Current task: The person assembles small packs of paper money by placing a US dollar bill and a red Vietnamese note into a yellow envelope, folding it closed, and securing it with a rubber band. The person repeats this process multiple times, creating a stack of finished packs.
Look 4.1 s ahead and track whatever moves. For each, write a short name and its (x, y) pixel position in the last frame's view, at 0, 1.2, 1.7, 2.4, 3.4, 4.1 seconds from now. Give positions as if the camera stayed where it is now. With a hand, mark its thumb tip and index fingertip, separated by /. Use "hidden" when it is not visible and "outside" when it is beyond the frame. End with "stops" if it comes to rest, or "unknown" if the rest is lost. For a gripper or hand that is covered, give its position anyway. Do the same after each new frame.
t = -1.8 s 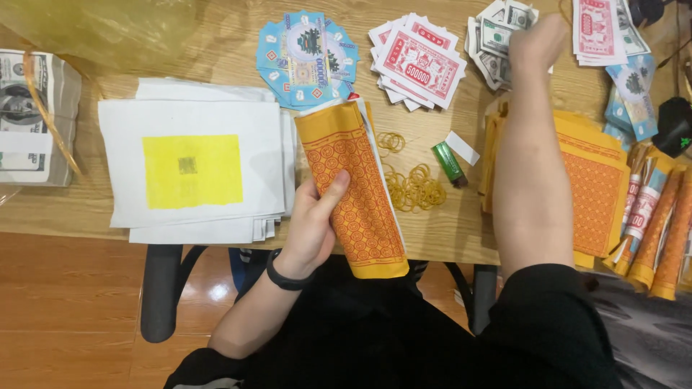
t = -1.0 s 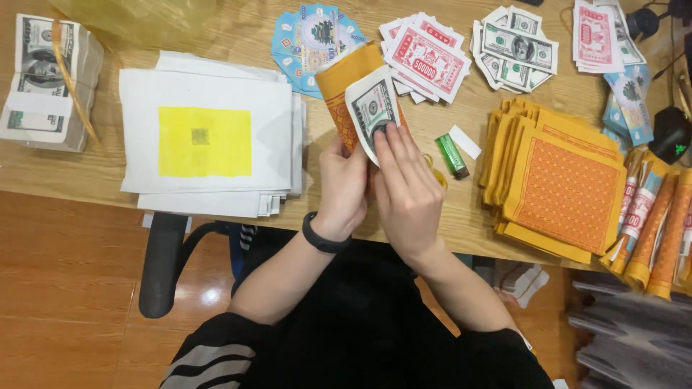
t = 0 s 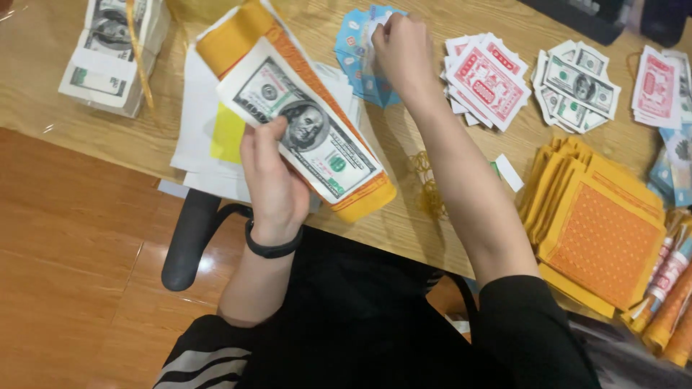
orange patterned yellow paper: (295, 111) (400, 153) (400, 175) (396, 166) (441, 208) (444, 195)
US hundred-dollar bill: (304, 124) (399, 168) (397, 188) (390, 176) (438, 212) (434, 202)
blue banknote: (378, 45) (453, 146) hidden hidden hidden hidden
red 500000 note: (489, 83) (489, 83) (489, 83) (492, 84) (485, 233) (506, 227)
left hand: (278, 122)/(281, 100) (389, 150)/(391, 124) (389, 169)/(397, 140) (384, 158)/(391, 137) (430, 194)/(431, 176) (434, 185)/(440, 169)
right hand: (383, 28)/(390, 39) (449, 172)/(435, 154) (481, 136)/(466, 116) (493, 87)/(508, 83) (468, 213)/(479, 214) (483, 200)/(482, 200)

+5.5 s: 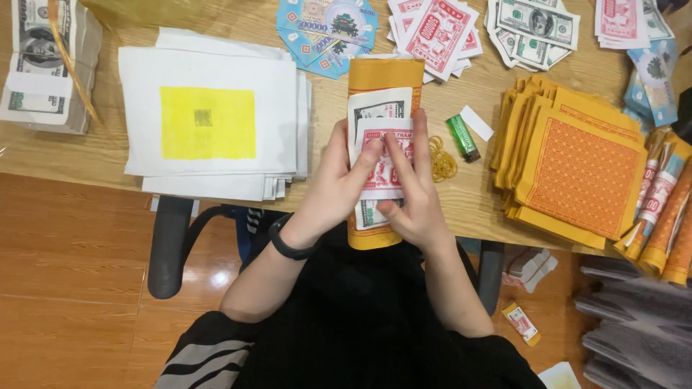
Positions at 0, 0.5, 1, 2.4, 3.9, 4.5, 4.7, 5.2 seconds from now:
orange patterned yellow paper: (382, 151) (344, 139) (383, 165) (428, 205) (447, 193) (428, 176) (416, 166) (398, 191)
US hundred-dollar bill: (379, 158) (342, 149) (373, 177) (419, 219) hidden (419, 182) (412, 172) (394, 194)
red 500000 note: (386, 159) (353, 147) (380, 180) (424, 221) hidden (428, 181) (417, 173) (401, 194)
yellow rubber band: hidden hidden hidden hidden (401, 197) (425, 175) (415, 170) (400, 191)
left hand: (372, 138)/(371, 115) (338, 135)/(332, 103) (373, 163)/(376, 148) (419, 214)/(414, 174) (374, 230)/(375, 230) (400, 200)/(387, 148) (394, 192)/(379, 137) (390, 185)/(389, 165)
right hand: (383, 211)/(390, 134) (427, 112)/(422, 105) (420, 136)/(428, 136) (426, 209)/(442, 184) (432, 201)/(444, 177) (444, 174)/(432, 181) (446, 178)/(425, 178) (417, 193)/(416, 183)

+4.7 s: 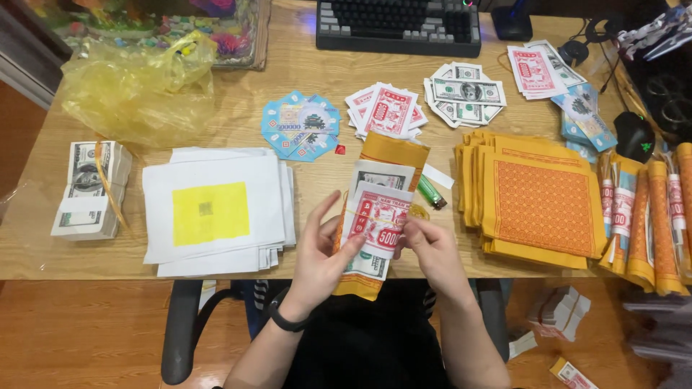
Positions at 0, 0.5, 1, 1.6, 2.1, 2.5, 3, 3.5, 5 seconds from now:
orange patterned yellow paper: (377, 216) (368, 240) (344, 204) outside outside outside outside hidden hidden
US hundred-dollar bill: (375, 221) (366, 243) (348, 217) hidden hidden hidden hidden hidden hidden
red 500000 note: (379, 221) (372, 242) (349, 213) outside outside outside outside hidden hidden
yellow rubber band: (377, 219) (371, 240) (353, 211) hidden hidden hidden hidden hidden hidden
orange patterned yellow paper: (542, 202) (542, 202) (542, 202) (542, 202) (542, 202) (543, 201) (542, 186) (519, 149) (378, 215)
white paper with yellow square: (211, 212) (211, 212) (211, 212) (211, 212) (211, 212) (211, 212) (211, 212) (211, 212) (253, 174)
left hand: (362, 240)/(342, 198) (359, 235)/(358, 220) (326, 225)/(323, 197) (333, 221)/(339, 203) (333, 221)/(343, 212) (328, 222)/(338, 221) (315, 218)/(324, 218) (195, 188)/(194, 174) (206, 201)/(217, 188)
right hand: (405, 222)/(390, 226) (385, 239)/(384, 231) (409, 236)/(372, 212) outside outside (552, 244)/(538, 206) (562, 224)/(548, 204) (579, 168)/(560, 164) (403, 201)/(413, 192)

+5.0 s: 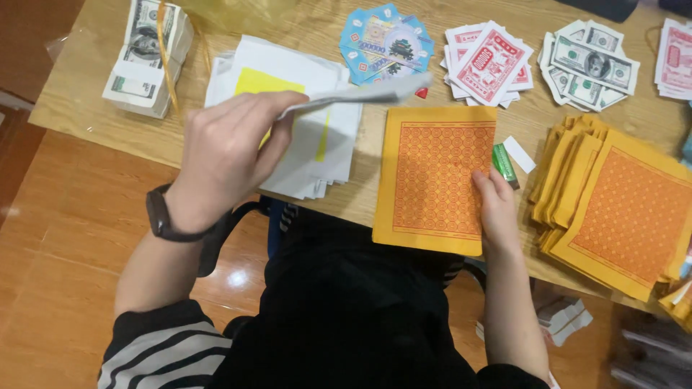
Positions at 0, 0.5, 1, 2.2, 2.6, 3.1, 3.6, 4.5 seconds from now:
orange patterned yellow paper: (437, 179) (437, 181) (427, 185) (453, 202) (485, 261) (471, 224) (435, 185) (419, 164)
white paper with yellow square: (341, 97) (428, 193) (426, 192) (453, 204) (473, 284) (474, 248) (454, 208) (443, 181)
left hand: (284, 113)/(300, 103) (392, 170)/(393, 166) (394, 171)/(391, 163) (415, 185)/(417, 180) (397, 256)/(436, 238) (472, 210)/(466, 178) (429, 171)/(434, 156) (414, 152)/(420, 147)
right hand: (476, 175)/(487, 167) (478, 190)/(468, 173) (468, 190)/(463, 173) (483, 228)/(492, 192) (525, 250)/(516, 231) (578, 145)/(527, 109) (442, 169)/(462, 125) (591, 80)/(592, 65)

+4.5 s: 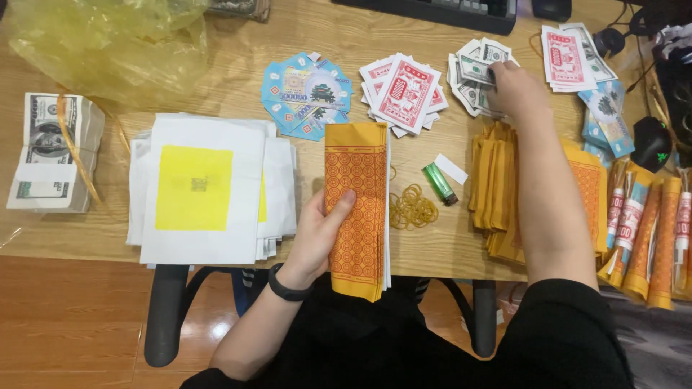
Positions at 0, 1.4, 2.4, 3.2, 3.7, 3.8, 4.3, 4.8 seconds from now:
orange patterned yellow paper: (356, 211) (359, 223) (303, 182) (319, 196) (319, 197) (318, 196) (342, 210) (356, 219)
US hundred-dollar bill: (487, 71) (356, 222) (301, 191) (316, 205) (316, 207) (315, 204) (343, 211) (358, 221)
blue banknote: (310, 88) (310, 88) (324, 99) (351, 187) (356, 195) (353, 190) hidden hidden
red 500000 note: (407, 93) (407, 93) (407, 93) (400, 89) (406, 80) (419, 72) (371, 197) (391, 212)
left hand: (351, 195)/(358, 186) (348, 213)/(353, 192) (296, 183)/(294, 166) (310, 197)/(316, 178) (310, 198)/(316, 179) (309, 194)/(314, 173) (330, 199)/(326, 172) (340, 200)/(334, 180)
right hand: (497, 90)/(494, 76) (348, 104)/(338, 99) (335, 101)/(348, 114) (399, 78)/(400, 100) (405, 88)/(410, 84) (421, 81)/(418, 80) (385, 210)/(355, 202) (388, 251)/(360, 234)

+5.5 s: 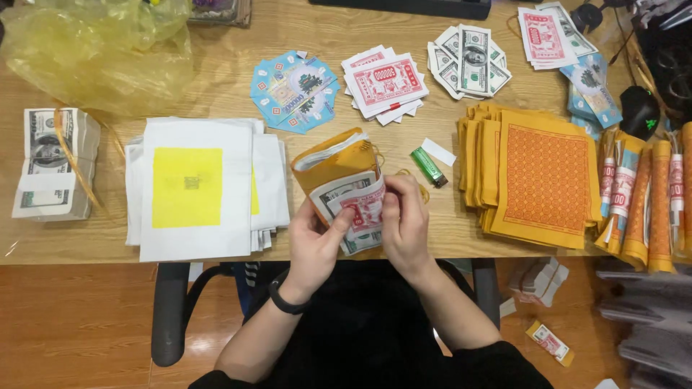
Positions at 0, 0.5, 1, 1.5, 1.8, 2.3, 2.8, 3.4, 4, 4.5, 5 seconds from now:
orange patterned yellow paper: (344, 192) (378, 210) (356, 196) (371, 209) (366, 211) (358, 209) (391, 214) (326, 209) (379, 210) (393, 197) (378, 192)
US hundred-dollar bill: (351, 211) (376, 221) (359, 204) (367, 218) (364, 220) (356, 219) (385, 229) hidden hidden (393, 205) (376, 199)
red 500000 note: (362, 206) (384, 219) (371, 203) (377, 220) (372, 224) (366, 225) (394, 236) (351, 205) (378, 208) (399, 210) (385, 199)
yellow rubber band: hidden hidden hidden hidden hidden (403, 204) (381, 214) (344, 231) (340, 223) (387, 201) (375, 198)
left hand: (350, 208)/(340, 190) (371, 218)/(369, 196) (350, 197)/(352, 179) (367, 208)/(366, 202) (366, 208)/(365, 209) (355, 210)/(355, 203) (355, 234)/(348, 207) (340, 254)/(337, 280) (300, 228)/(316, 205) (355, 227)/(351, 182) (345, 216)/(338, 178)
right hand: (389, 195)/(380, 177) (381, 214)/(394, 205) (385, 188)/(387, 184) (380, 204)/(377, 192) (391, 209)/(382, 200) (408, 212)/(406, 185) (395, 226)/(406, 215) (352, 220)/(350, 208) (375, 218)/(378, 200) (399, 192)/(401, 177) (397, 206)/(396, 195)

